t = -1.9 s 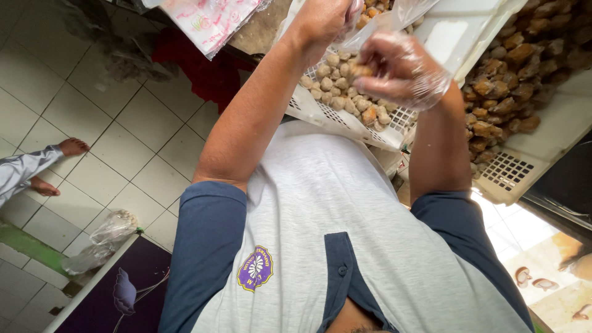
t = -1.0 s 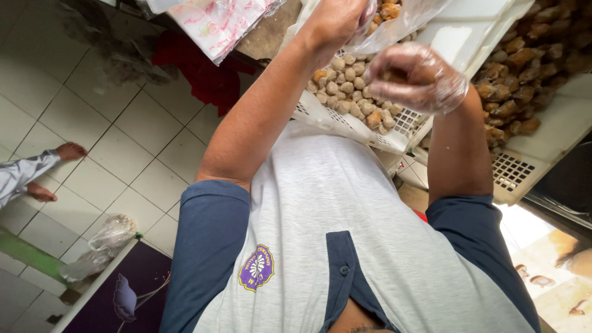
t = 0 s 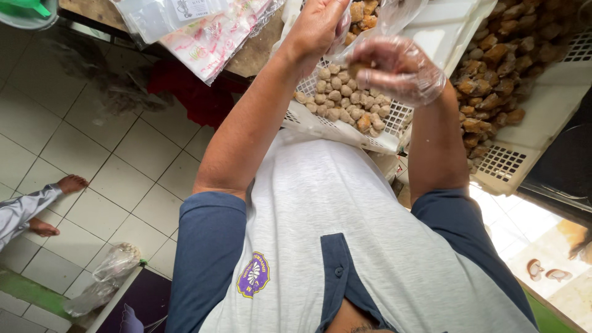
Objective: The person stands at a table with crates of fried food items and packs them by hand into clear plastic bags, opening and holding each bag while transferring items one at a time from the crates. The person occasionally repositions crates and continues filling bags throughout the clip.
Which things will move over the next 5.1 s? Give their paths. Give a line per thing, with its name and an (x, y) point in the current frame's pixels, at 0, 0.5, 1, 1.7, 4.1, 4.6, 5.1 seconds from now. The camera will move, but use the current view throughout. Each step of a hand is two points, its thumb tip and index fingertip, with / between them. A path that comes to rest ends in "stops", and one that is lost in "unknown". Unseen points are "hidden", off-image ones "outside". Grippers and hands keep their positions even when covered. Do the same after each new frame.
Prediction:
clear plastic bag of brown fried pieces: (372, 20) (366, 30) (373, 22) (364, 38) hidden (346, 58) (340, 59)
left hand: outside/(338, 28) (343, 1)/(335, 32) outside/(343, 18) (339, 15)/(337, 36) unknown
right hand: (352, 74)/(344, 62) (293, 91)/(283, 90) (314, 108)/(309, 98) (290, 83)/(296, 77) (359, 121)/(334, 111) (391, 91)/(386, 77) (364, 109)/(372, 89)

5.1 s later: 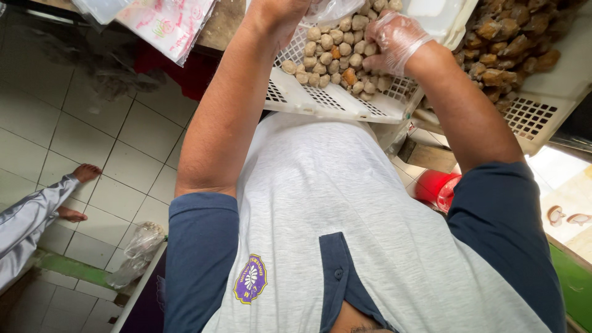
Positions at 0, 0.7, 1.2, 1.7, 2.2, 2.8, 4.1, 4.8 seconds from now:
clear plastic bag of brown fried pieces: (331, 9) (332, 3) outside outside outside outside (324, 47) (321, 35)
left hand: outside/(313, 1) outside outside outside outside outside (267, 46)/(286, 35) (280, 27)/outside

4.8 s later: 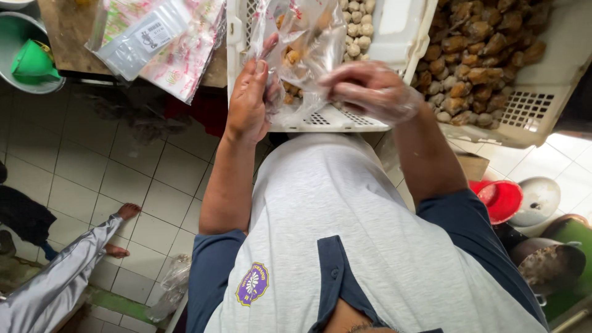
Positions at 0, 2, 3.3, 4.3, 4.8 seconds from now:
left hand: (260, 62)/(273, 36) (245, 70)/(256, 42) (245, 62)/(252, 31) (256, 73)/(263, 56) (254, 79)/(260, 54)

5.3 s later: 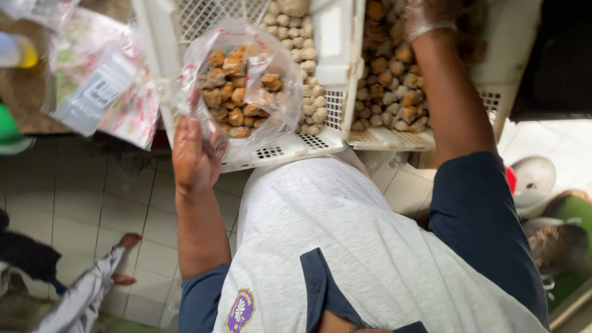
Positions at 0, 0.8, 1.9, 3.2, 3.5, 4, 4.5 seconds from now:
clear plastic bag of brown fried pieces: (240, 88) (246, 90) (79, 153) (137, 197) (140, 183) stops
left hand: (192, 120)/(196, 91) (191, 118)/(167, 94) outside (124, 211)/(133, 212) (218, 192)/(224, 192) (147, 124)/(115, 101) (185, 103)/(146, 94)
right hand: (424, 8)/(422, 3) (307, 89)/(312, 47) (285, 28)/outside (343, 42)/(339, 38) (343, 39)/(339, 39) (302, 7)/(305, 1) outside

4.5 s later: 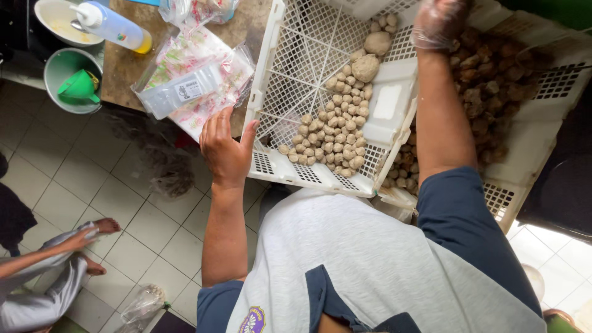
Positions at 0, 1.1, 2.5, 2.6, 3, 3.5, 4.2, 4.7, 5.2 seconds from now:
thin translucent plastic bag with red print: hidden (323, 158) (364, 126) (337, 126) (361, 118) (344, 126) (321, 114) (324, 114) (322, 120)
left hand: (258, 123)/(232, 107) (317, 155)/(315, 148) (334, 156)/(329, 139) (354, 147)/(346, 131) (292, 111)/(277, 93) (316, 126)/(320, 121) (310, 127)/(312, 121) (320, 141)/(322, 140) (318, 136)/(321, 136)
right hand: outside (372, 166)/(376, 164) (404, 130)/(398, 130) (379, 147)/(371, 146) (467, 92)/(458, 93) (373, 98)/(374, 92) (316, 168)/(318, 138) (327, 136)/(337, 119) (439, 142)/(434, 131)

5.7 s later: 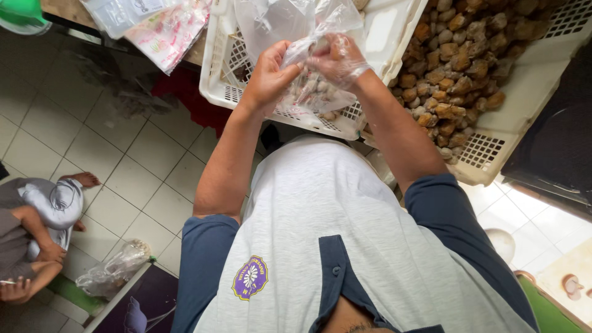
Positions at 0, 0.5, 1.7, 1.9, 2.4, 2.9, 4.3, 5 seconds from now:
thin translucent plastic bag with red print: (301, 42) (307, 55) (308, 29) (307, 27) (303, 30) (312, 43) (306, 29) (308, 23)
left hand: (306, 66)/(308, 52) (302, 58)/(306, 49) (300, 48)/(306, 42) (301, 47)/(306, 43) (303, 45)/(308, 40) (291, 16)/(302, 15) (301, 48)/(309, 36) (291, 41)/(303, 30)
right hand: (310, 66)/(316, 58) (399, 97)/(400, 92) (447, 15)/(449, 14) (442, 17)/(443, 16) (350, 105)/(348, 96) outside (417, 52)/(420, 40) (324, 75)/(334, 40)

